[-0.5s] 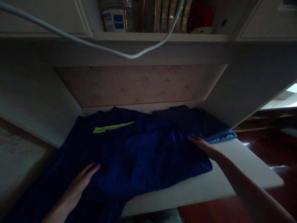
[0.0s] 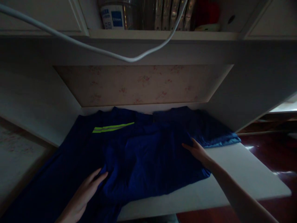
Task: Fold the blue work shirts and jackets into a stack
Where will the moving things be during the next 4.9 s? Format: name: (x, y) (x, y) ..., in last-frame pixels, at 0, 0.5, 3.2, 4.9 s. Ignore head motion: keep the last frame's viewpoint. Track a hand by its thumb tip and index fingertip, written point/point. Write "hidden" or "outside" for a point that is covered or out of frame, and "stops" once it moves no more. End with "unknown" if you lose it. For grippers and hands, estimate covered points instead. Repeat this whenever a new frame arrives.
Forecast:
dark blue work shirt with reflective stripe: (151, 161) (157, 164) (211, 125) (211, 125)
dark blue work shirt with reflective stripe and white logo: (70, 161) (70, 161) (80, 176) (143, 169)
left hand: (105, 171)/(104, 168) (121, 152)/(119, 149) unknown
right hand: (181, 143)/(182, 139) (194, 132)/(194, 125) (129, 134)/(137, 130) (168, 127)/(168, 121)

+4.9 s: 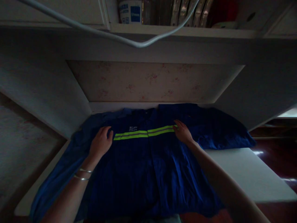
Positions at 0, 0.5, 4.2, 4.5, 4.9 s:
dark blue work shirt with reflective stripe and white logo: (148, 164) (150, 158) (147, 154) (150, 153) (151, 152)
left hand: (111, 131)/(110, 127) (98, 137)/(94, 135) (94, 128)/(91, 123) (97, 156)/(99, 155) (118, 146)/(116, 146)
right hand: (174, 126)/(173, 120) (194, 125)/(197, 123) (190, 124)/(189, 119) (188, 144)/(190, 145) (182, 138)/(182, 135)

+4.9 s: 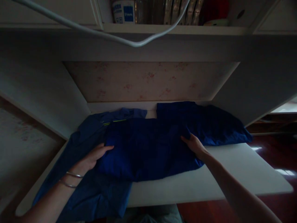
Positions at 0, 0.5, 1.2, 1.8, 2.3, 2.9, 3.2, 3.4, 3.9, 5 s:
dark blue work shirt with reflective stripe and white logo: (149, 150) (203, 118) (197, 123) stops
lighter blue NJPC work shirt with thin stripes: (81, 152) (81, 152) (81, 152) (96, 160) (128, 166) (133, 159) (132, 154) (132, 153) (134, 147) (131, 159)
left hand: (116, 145)/(115, 146) (165, 117)/(164, 117) (110, 172)/(107, 164) (135, 188)/(135, 180) (185, 206)/(189, 206) (104, 140)/(106, 139) unknown
right hand: (180, 136)/(180, 133) (226, 104)/(234, 100) (145, 141)/(143, 138) (141, 120)/(139, 117) (182, 119)/(184, 116) (142, 113)/(144, 112) (138, 113)/(142, 114) (138, 117)/(140, 117) (141, 106)/(141, 105) (174, 112)/(174, 113)

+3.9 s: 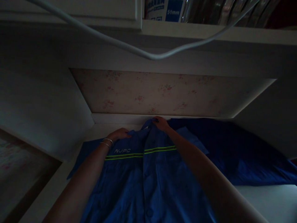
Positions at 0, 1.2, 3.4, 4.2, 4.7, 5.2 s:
lighter blue NJPC work shirt with thin stripes: (146, 180) (148, 212) (129, 207) (126, 208) (209, 144) (231, 157)
left hand: (131, 136)/(129, 135) (87, 155)/(84, 153) (60, 167)/(60, 156) (87, 206)/(90, 205) (161, 130)/(154, 122) (186, 166)/(179, 161)
right hand: (153, 122)/(152, 119) (196, 134)/(195, 134) (184, 144)/(180, 140) (169, 187)/(167, 186) unknown

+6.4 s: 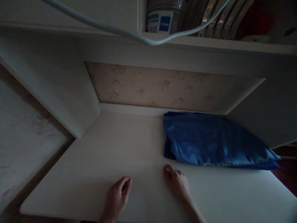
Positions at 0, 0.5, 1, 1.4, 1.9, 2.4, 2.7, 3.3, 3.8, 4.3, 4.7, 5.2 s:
dark blue work shirt with reflective stripe and white logo: (168, 151) (168, 151) (168, 151) (168, 151) (168, 151) (168, 151) (168, 151) (168, 151) (168, 151) (168, 151) (168, 151) (214, 137)
lighter blue NJPC work shirt with thin stripes: (216, 141) (216, 141) (210, 141) (211, 137) (183, 179) (178, 192) (171, 190) (121, 156) (113, 156) (112, 155) (112, 151) (112, 151)
left hand: (131, 182)/(131, 183) (148, 163)/(147, 165) (172, 130)/(172, 131) (187, 120)/(187, 122) (160, 206)/(156, 199) (128, 207)/(128, 205) (160, 143)/(156, 135) (107, 105)/(108, 105) (114, 128)/(112, 124) unknown
right hand: (167, 170)/(164, 169) (191, 149)/(188, 149) (205, 129)/(207, 126) (221, 125)/(218, 126) (204, 158)/(205, 151) (229, 199)/(233, 213) (203, 165)/(209, 157) (157, 116)/(155, 113) (138, 133)/(141, 126) (168, 130)/(170, 124) (167, 119)/(171, 115) (177, 116)/(180, 116)

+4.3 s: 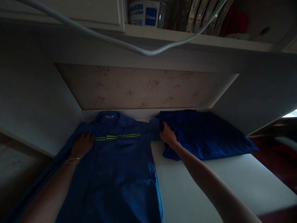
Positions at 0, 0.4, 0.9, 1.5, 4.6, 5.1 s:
dark blue work shirt with reflective stripe and white logo: (207, 134) (207, 134) (207, 134) (216, 157) (115, 182) (116, 192)
right hand: (163, 131)/(163, 124) (160, 120)/(163, 115) (170, 116)/(172, 115) (218, 199)/(217, 195) (165, 172)/(164, 162) (170, 192)/(167, 187)

